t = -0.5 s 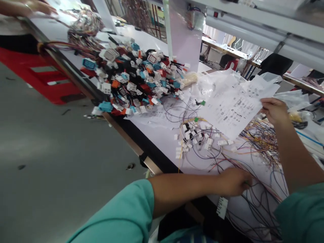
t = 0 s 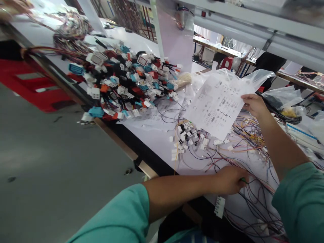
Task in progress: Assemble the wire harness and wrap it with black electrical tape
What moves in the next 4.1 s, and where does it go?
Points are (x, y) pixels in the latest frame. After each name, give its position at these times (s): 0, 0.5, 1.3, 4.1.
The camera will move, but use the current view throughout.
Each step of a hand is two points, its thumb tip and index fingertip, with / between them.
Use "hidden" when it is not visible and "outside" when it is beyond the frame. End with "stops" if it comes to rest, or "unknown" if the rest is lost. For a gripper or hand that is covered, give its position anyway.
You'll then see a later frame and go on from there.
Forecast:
wire harness with green connector: (244, 180) (244, 180) (243, 182) (237, 176)
printed paper diagram sheets: (219, 105) (211, 102) (212, 104) (195, 110)
left hand: (243, 186)/(247, 186) (244, 187)/(247, 187) (245, 186)/(247, 187) (197, 83)/(195, 81)
right hand: (242, 101)/(241, 98) (233, 99)/(230, 95) (232, 99)/(230, 96) (216, 116)/(211, 116)

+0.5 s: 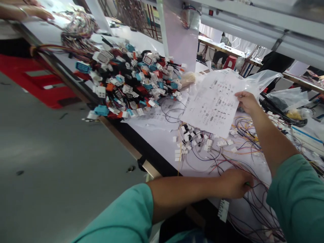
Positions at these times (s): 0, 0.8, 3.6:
wire harness with green connector: (248, 184) (247, 185) (241, 179)
printed paper diagram sheets: (215, 103) (216, 105) (199, 110)
left hand: (248, 190)/(251, 190) (249, 190)/(251, 191) (201, 83)/(199, 81)
right hand: (237, 100)/(235, 96) (237, 101)/(234, 97) (219, 117)/(215, 117)

